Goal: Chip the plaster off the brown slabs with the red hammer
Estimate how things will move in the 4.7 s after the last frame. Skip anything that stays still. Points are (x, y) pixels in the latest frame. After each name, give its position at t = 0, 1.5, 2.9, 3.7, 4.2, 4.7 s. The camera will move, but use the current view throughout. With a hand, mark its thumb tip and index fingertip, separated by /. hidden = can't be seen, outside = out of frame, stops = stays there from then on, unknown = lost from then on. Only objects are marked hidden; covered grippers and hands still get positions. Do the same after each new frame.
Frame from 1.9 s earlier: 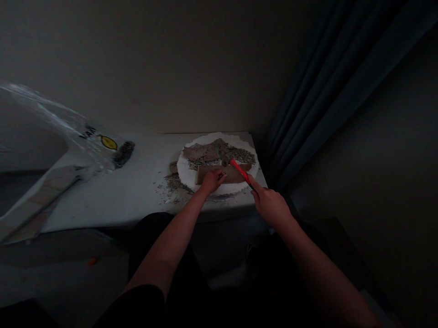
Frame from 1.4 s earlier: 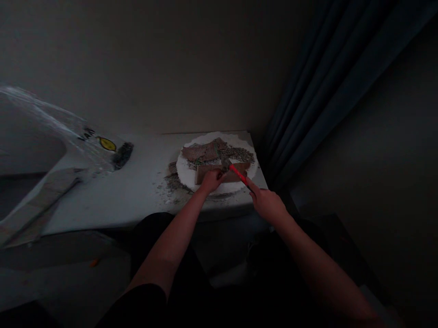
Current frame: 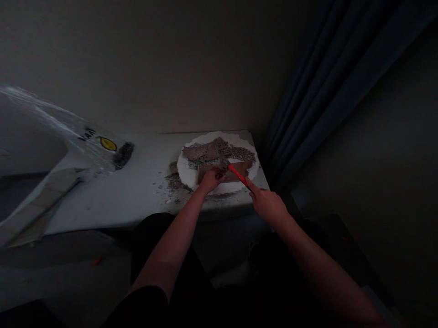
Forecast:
red hammer with black grip: (241, 177) (241, 177) (242, 174) (247, 180) (251, 185) (242, 188)
left hand: (225, 177)/(223, 177) (225, 176)/(223, 177) (226, 183)/(223, 172) (211, 171)/(209, 164) (188, 193)/(189, 191) unknown
right hand: (251, 195)/(246, 177) (251, 194)/(248, 176) (253, 194)/(249, 175) (256, 198)/(254, 182) (255, 202)/(254, 194) (243, 208)/(244, 199)

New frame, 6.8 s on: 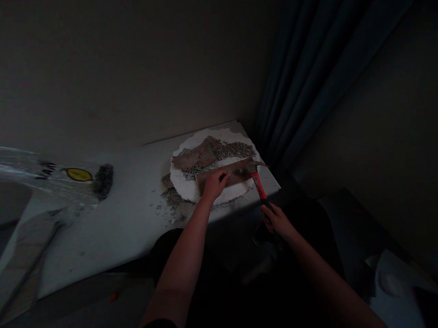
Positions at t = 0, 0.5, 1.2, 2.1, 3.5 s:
red hammer with black grip: (259, 186) (259, 186) (250, 184) (250, 181) (246, 171)
left hand: (229, 175)/(229, 177) (230, 175)/(229, 177) (231, 177)/(230, 178) (230, 183)/(225, 173) (228, 197)/(221, 178)
right hand: (261, 206)/(262, 211) (262, 206)/(262, 211) (262, 204)/(266, 212) (258, 204)/(261, 211) (252, 184)/(256, 185)

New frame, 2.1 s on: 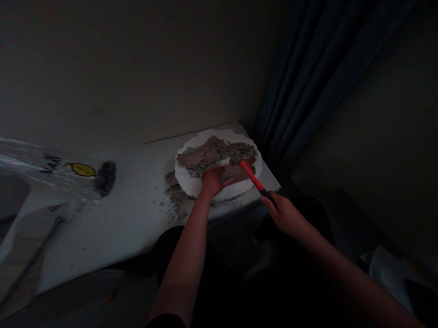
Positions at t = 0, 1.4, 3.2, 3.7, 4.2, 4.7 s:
red hammer with black grip: (254, 179) (250, 169) (240, 164) stops
left hand: (233, 181)/(228, 172) (231, 194)/(225, 176) unknown
right hand: (261, 200)/(264, 207) (255, 182)/(259, 183) unknown

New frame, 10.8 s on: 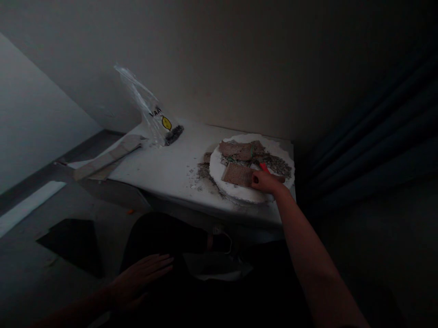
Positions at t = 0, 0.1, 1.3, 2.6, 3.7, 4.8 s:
left hand: (151, 291)/(171, 269) (151, 290)/(171, 269) (149, 291)/(170, 270) (151, 290)/(171, 269) (152, 290)/(171, 268) (228, 207)/(227, 204)
right hand: (253, 185)/(253, 184) (253, 185)/(252, 184) (254, 184)/(253, 186) (254, 183)/(252, 185) (264, 181)/(264, 169) (230, 240)/(232, 232)

